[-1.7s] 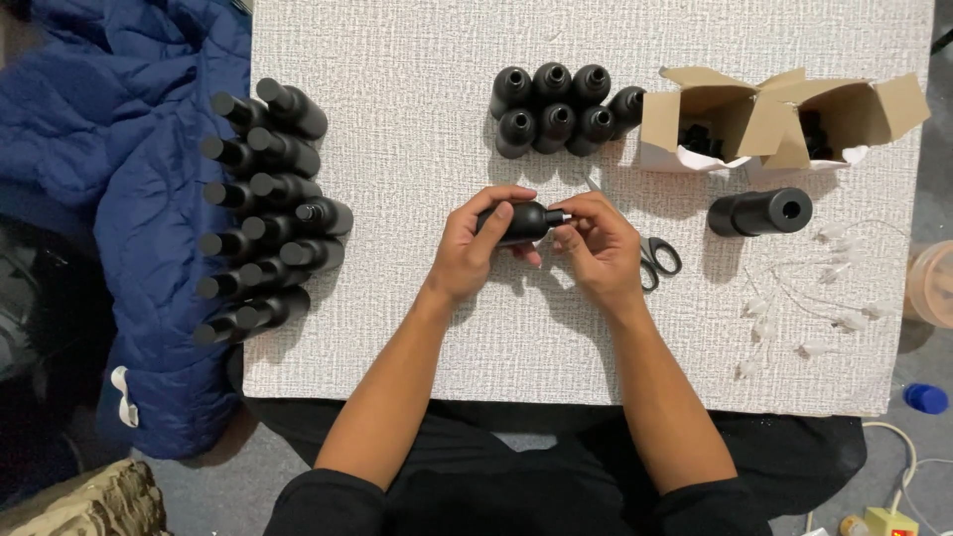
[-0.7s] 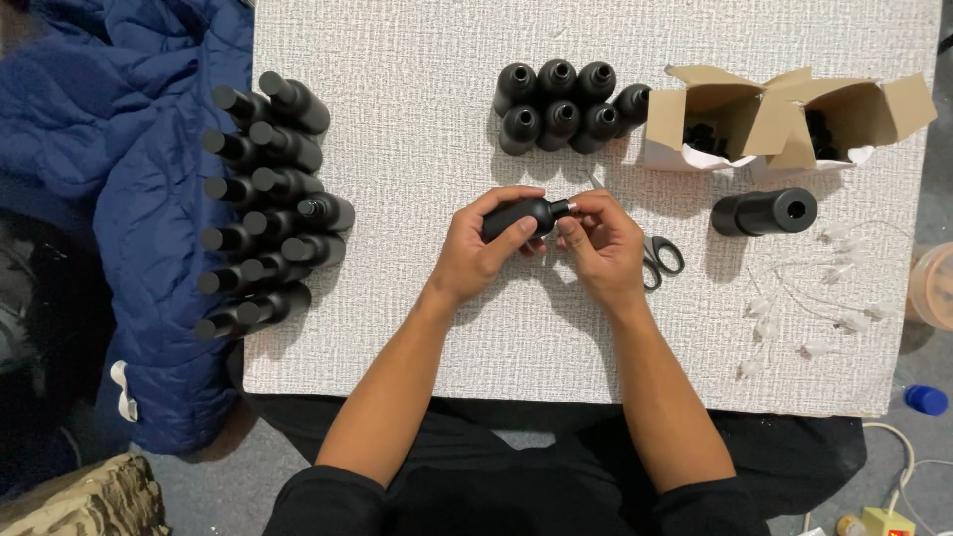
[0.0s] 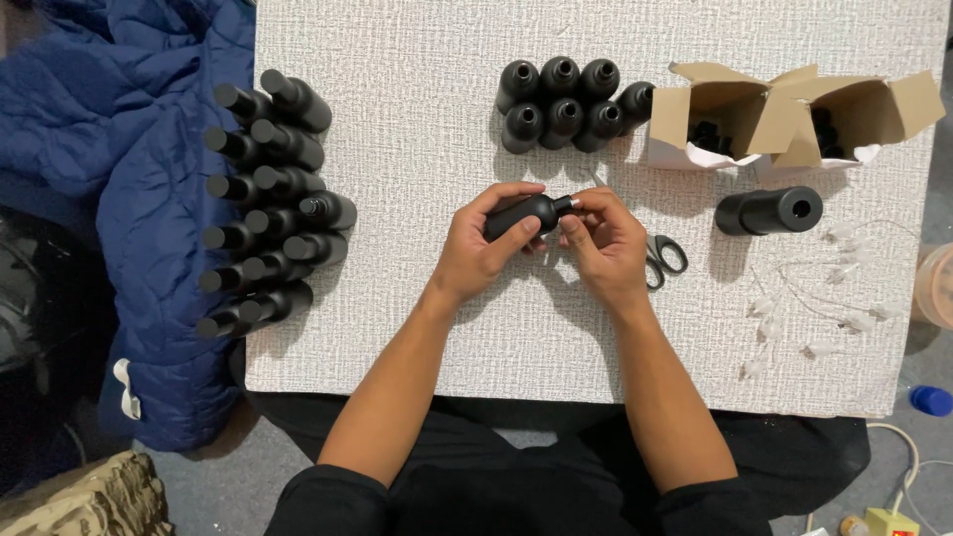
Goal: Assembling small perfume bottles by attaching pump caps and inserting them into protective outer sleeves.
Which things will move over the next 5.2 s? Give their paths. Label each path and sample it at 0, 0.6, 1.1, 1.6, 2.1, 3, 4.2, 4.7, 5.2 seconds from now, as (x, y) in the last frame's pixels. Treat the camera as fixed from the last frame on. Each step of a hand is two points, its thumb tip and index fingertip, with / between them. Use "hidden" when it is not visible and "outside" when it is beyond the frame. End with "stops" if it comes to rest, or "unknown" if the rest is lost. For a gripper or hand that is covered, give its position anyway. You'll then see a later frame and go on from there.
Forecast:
left hand: (542, 219)/(544, 190) (548, 234)/(540, 187) (547, 233)/(546, 188) (547, 238)/(546, 198) (554, 249)/(544, 200) (531, 211)/(535, 187) (538, 228)/(529, 201) (539, 233)/(519, 186) (532, 226)/(514, 186)
right hand: (566, 214)/(566, 205) (572, 212)/(566, 196) (596, 204)/(601, 192) (595, 203)/(584, 194) (586, 211)/(570, 193) (566, 221)/(569, 197) (562, 224)/(564, 207) (565, 218)/(562, 191) (566, 216)/(584, 197)

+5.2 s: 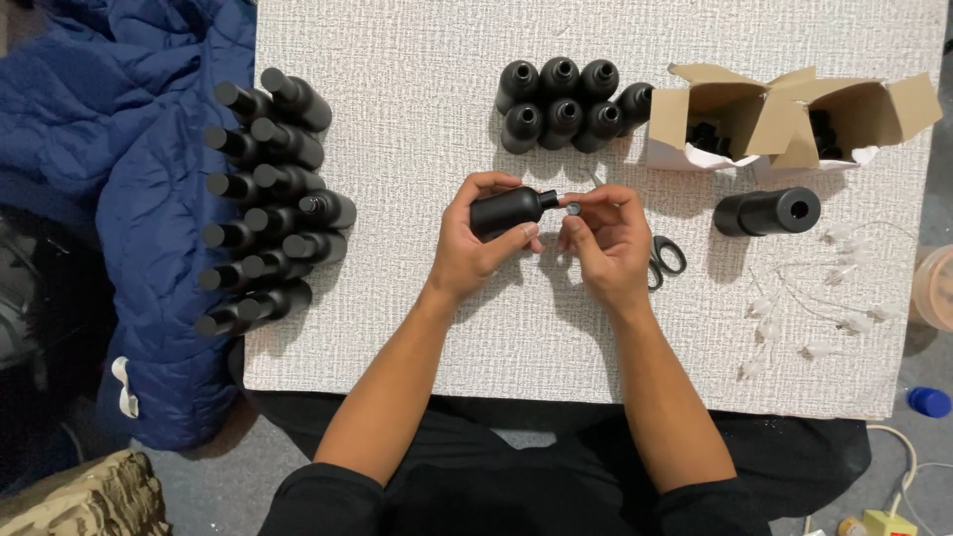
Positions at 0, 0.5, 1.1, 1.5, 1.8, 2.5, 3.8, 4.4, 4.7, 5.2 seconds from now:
matte black perfume bottle: (508, 210) (512, 215) (513, 218) (515, 220) (518, 222) (516, 224) (536, 245) stops
small black spray nozzle: (573, 208) (576, 206) (575, 207) (578, 208) (577, 207) (576, 211) (556, 204) (556, 211) stops
left hand: (533, 226)/(515, 185) (536, 227)/(529, 192) (540, 228)/(532, 195) (541, 229)/(535, 194) (548, 238)/(542, 198) (550, 239)/(541, 200) (548, 241)/(542, 176) (547, 243)/(553, 201) (545, 240)/(551, 203) (545, 242)/(547, 208)
right hand: (567, 215)/(585, 197) (574, 210)/(579, 199) (577, 210)/(582, 197) (580, 211)/(585, 203) (579, 212)/(584, 204) (575, 217)/(586, 206) (509, 289)/(559, 196) (513, 277)/(559, 206) stops

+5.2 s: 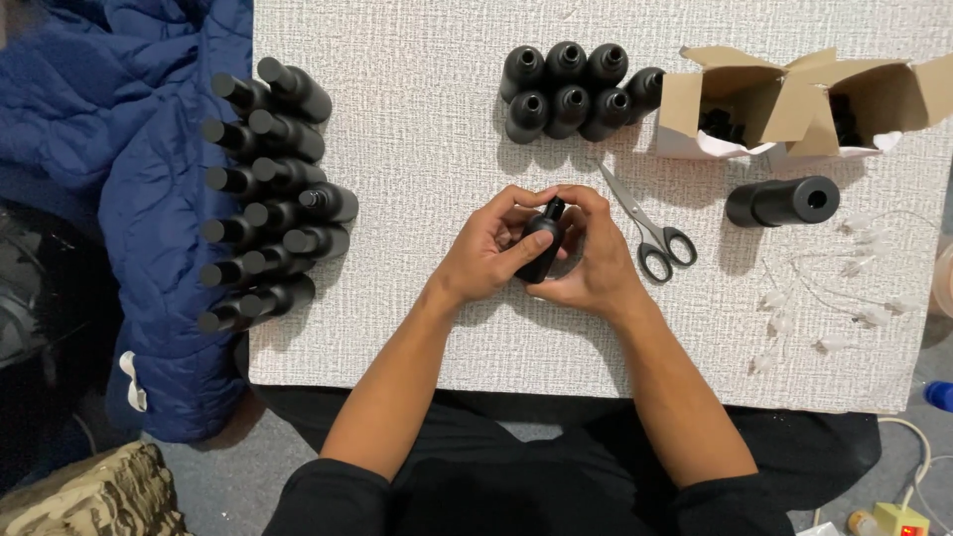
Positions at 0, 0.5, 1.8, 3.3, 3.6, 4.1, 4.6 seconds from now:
matte black perfume bottle: (541, 244) (539, 245) (525, 235) (624, 242) (625, 235) (625, 230) (617, 235)
small black spray nozzle: (557, 203) (557, 204) (550, 196) (652, 205) (655, 197) (664, 197) (651, 210)
left hand: (551, 234)/(554, 198) (553, 235)/(556, 199) (519, 203)/(543, 202) (520, 148)/(521, 169) (517, 147)/(516, 166) (509, 144)/(510, 166) (507, 144)/(509, 166)
right hand: (519, 266)/(561, 196) (518, 267)/(560, 197) (506, 274)/(550, 177) (699, 189)/(608, 240) (681, 183)/(612, 229) (684, 181)/(621, 219) (667, 185)/(612, 222)

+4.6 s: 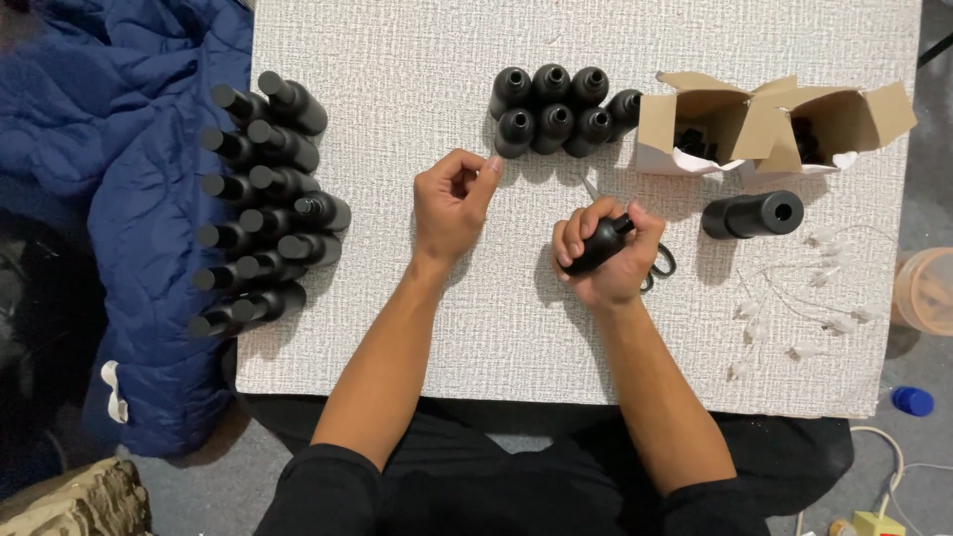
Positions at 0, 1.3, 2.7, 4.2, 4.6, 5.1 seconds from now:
matte black perfume bottle: (599, 246) (570, 226) (529, 199) (513, 193) (493, 181) (503, 201)
small black spray nozzle: (628, 222) (598, 193) (572, 176) (537, 164) (508, 170) (513, 195)
left hand: (496, 160)/(498, 181) (571, 244)/(562, 184) (547, 222)/(543, 177) (535, 211)/(531, 163) (515, 191)/(505, 159) (521, 211)/(525, 189)
right hand: (643, 199)/(594, 233) (661, 210)/(560, 194) (815, 143)/(804, 122) (859, 80)/(845, 57) (630, 172)/(602, 184) (334, 221)/(300, 189)

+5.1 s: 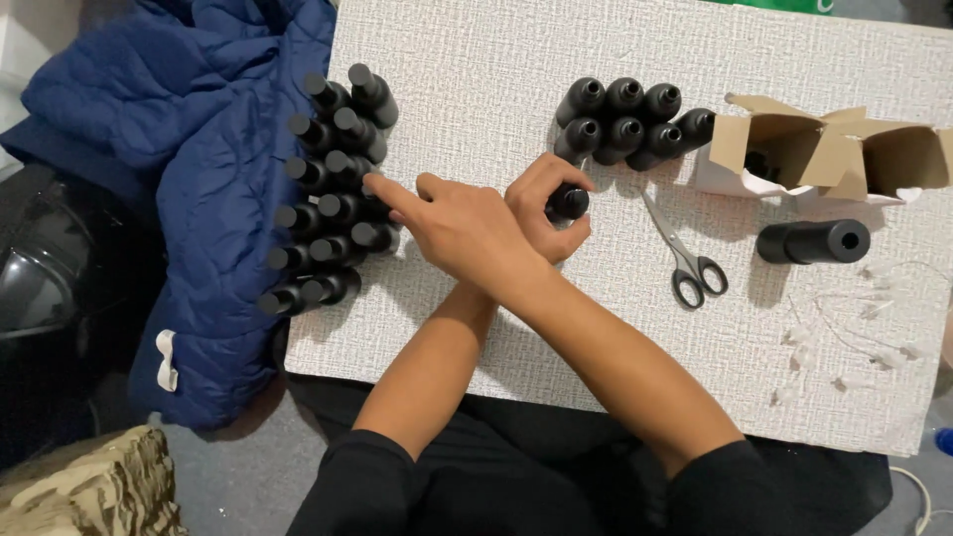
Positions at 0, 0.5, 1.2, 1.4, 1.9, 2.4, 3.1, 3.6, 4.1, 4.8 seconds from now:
matte black perfume bottle: (564, 204) (563, 202) (571, 179) (572, 177) (572, 177) (572, 177) (572, 177) (572, 177) hidden hidden
matte black perfume bottle: (395, 204) (405, 212) (609, 226) (605, 236) (585, 236) (579, 236) (571, 233) (575, 231) (482, 180) (393, 199)
black cylindrical cap: hidden hidden hidden hidden (651, 232) (634, 233) (611, 224) (615, 218) (509, 175) (380, 193)
left hand: (583, 214)/(591, 193) (589, 205)/(592, 192) (565, 203)/(578, 179) (612, 232)/(608, 205) (605, 246)/(630, 215) (606, 247)/(629, 212) (600, 238)/(626, 206) (583, 234)/(601, 214) (505, 176)/(527, 156) (576, 182)/(577, 161)
right hand: (404, 208)/(377, 173) (407, 223)/(412, 195) (679, 199)/(675, 197) (668, 208)/(663, 206) (661, 229)/(628, 220) (616, 245)/(649, 211) (614, 225)/(619, 227) (616, 222)/(622, 225) (479, 191)/(510, 178) (564, 161)/(549, 136)

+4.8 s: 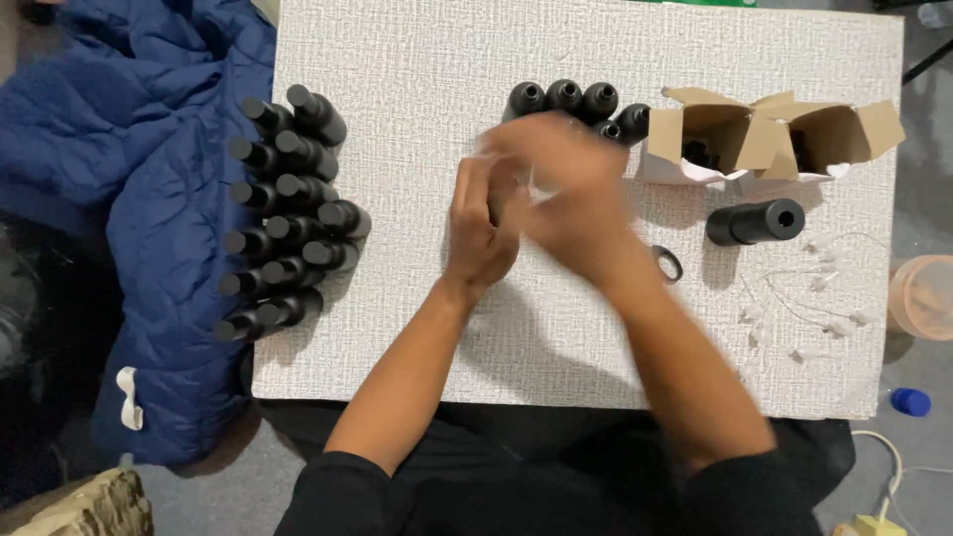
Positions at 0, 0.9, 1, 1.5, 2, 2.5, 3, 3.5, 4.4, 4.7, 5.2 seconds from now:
matte black perfume bottle: hidden (516, 198) (515, 198) (518, 200) (523, 208) (538, 225) (541, 226) (542, 244) stops
small black spray nozzle: hidden (530, 169) (529, 169) (533, 172) (538, 180) (561, 202) hidden hidden hidden hidden hidden
black cylindrical cap: hidden hidden hidden (845, 125) (806, 123) (596, 200) (572, 203) (563, 203) (566, 205) (562, 208) (559, 211)
left hand: (520, 184)/(520, 163) (535, 201)/(542, 176) (535, 201)/(543, 176) (536, 203)/(542, 177) (540, 211)/(549, 180) (560, 231)/(571, 189) (566, 237)/(572, 174) (548, 234)/(564, 177) (580, 270)/(581, 170) (580, 267)/(577, 178) (577, 256)/(579, 186)
right hand: (502, 165)/(482, 142) (809, 162)/(813, 142) (819, 160)/(815, 144) (843, 148)/(839, 125) (835, 135)/(831, 90) (608, 202)/(610, 175) (581, 209)/(583, 189) (511, 265)/(572, 180) (519, 266)/(569, 189) (523, 267)/(568, 192) (531, 258)/(564, 199)

